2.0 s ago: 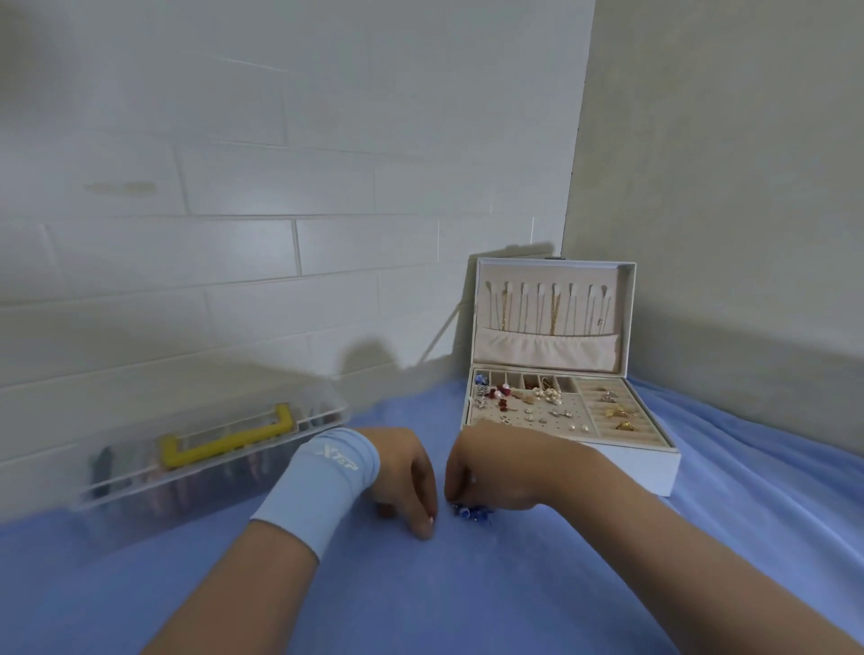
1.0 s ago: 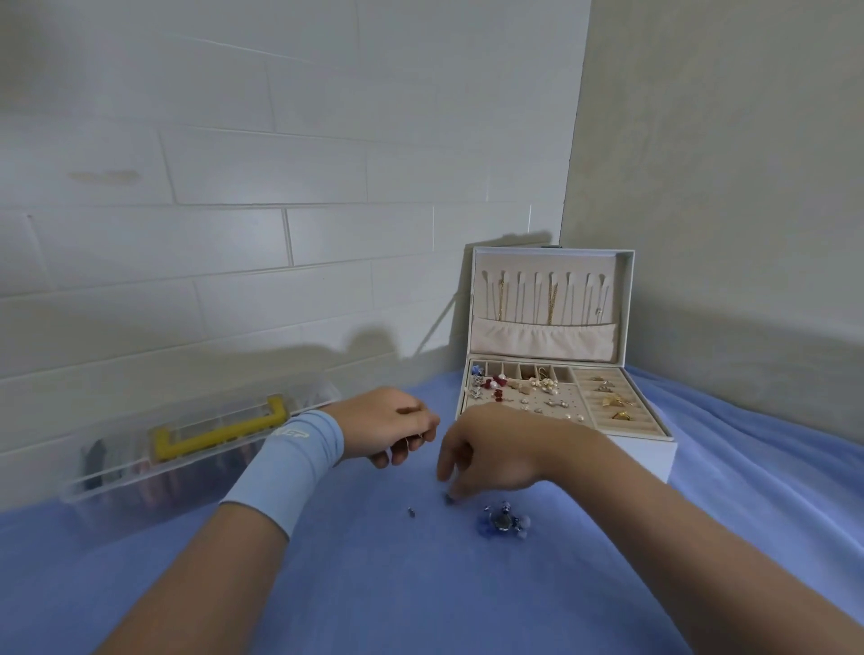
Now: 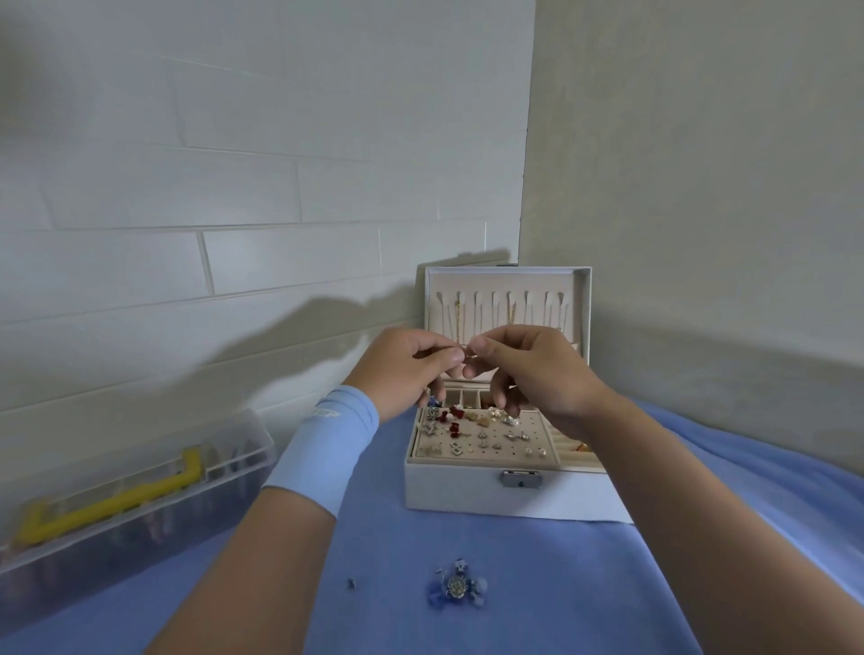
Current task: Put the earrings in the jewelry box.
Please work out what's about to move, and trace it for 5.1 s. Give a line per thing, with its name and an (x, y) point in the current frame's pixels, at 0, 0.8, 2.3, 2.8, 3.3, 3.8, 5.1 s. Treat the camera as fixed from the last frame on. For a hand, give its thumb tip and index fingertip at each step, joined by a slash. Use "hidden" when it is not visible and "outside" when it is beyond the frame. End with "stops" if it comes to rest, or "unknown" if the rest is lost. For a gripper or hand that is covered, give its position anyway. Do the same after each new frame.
silver stud earring: (467, 354) (441, 433) (455, 450) stops
small pearl earring: hidden hidden (466, 344) (482, 378) (520, 411) (517, 415) (483, 371)
small pearl earring: (351, 583) (351, 583) (351, 583) (351, 583) (394, 528) (431, 479) (476, 377)
left hand: (455, 353)/(466, 363) (406, 361)/(430, 372) (461, 349)/(468, 344) (448, 402)/(450, 412) (340, 598)/(359, 582) (417, 479)/(431, 479) (472, 381)/(475, 376)
right hand: (472, 344)/(468, 359) (438, 427)/(438, 426) (472, 351)/(466, 346) (487, 374)/(485, 374) (525, 406)/(520, 407) (521, 409)/(519, 414) (483, 368)/(480, 386)

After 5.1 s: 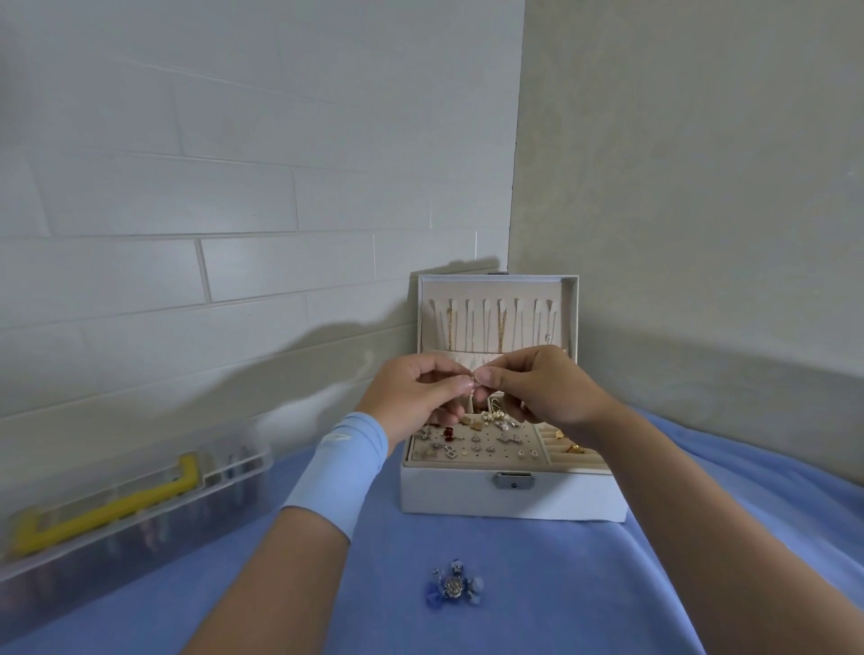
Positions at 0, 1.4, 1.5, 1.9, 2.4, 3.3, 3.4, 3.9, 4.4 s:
blue flower earring: (455, 586) (455, 586) (455, 586) (455, 586) (454, 591) (479, 356) (490, 347) (513, 373) (517, 398)
small pearl earring: (477, 375) (505, 454) (504, 455) hidden hidden (529, 454) stops
small pearl earring: (470, 382) (480, 451) (481, 452) hidden hidden (515, 454) stops
left hand: (466, 385)/(469, 381) (482, 442)/(484, 438) (481, 442)/(483, 439) (484, 431)/(484, 432) (434, 586)/(429, 567) (475, 346)/(476, 340) (489, 335)/(488, 328) (509, 361)/(509, 359) (517, 391)/(518, 384)
right hand: (477, 373)/(474, 391) (508, 450)/(506, 449) (508, 450)/(508, 450) (494, 430)/(505, 445) (465, 572)/(444, 563) (488, 353)/(490, 367) (495, 345)/(495, 354) (515, 372)/(516, 376) (519, 393)/(533, 397)

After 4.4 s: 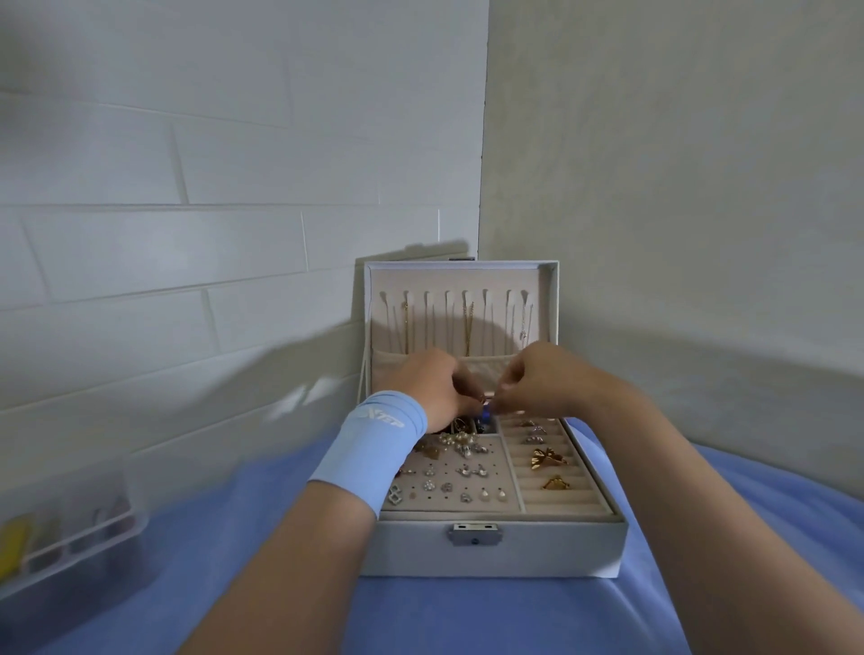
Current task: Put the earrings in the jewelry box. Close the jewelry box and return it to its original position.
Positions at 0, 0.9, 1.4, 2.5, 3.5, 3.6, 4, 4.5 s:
white jewelry box: (473, 428) (473, 428) (467, 423) (464, 489) (526, 450) (566, 445) (633, 453) (641, 452)
left hand: (484, 404)/(487, 395) (454, 361)/(473, 361) (397, 300)/(374, 279) (385, 490)/(411, 438) (437, 408)/(415, 365) (480, 392)/(459, 352) (555, 409)/(536, 376) (561, 445)/(540, 388)
right hand: (488, 406)/(504, 410) (474, 409)/(470, 414) (530, 335)/(553, 287) (509, 522)/(481, 427) (618, 440)/(610, 450) (657, 442)/(650, 450) (673, 464)/(752, 477) (635, 489)/(643, 415)

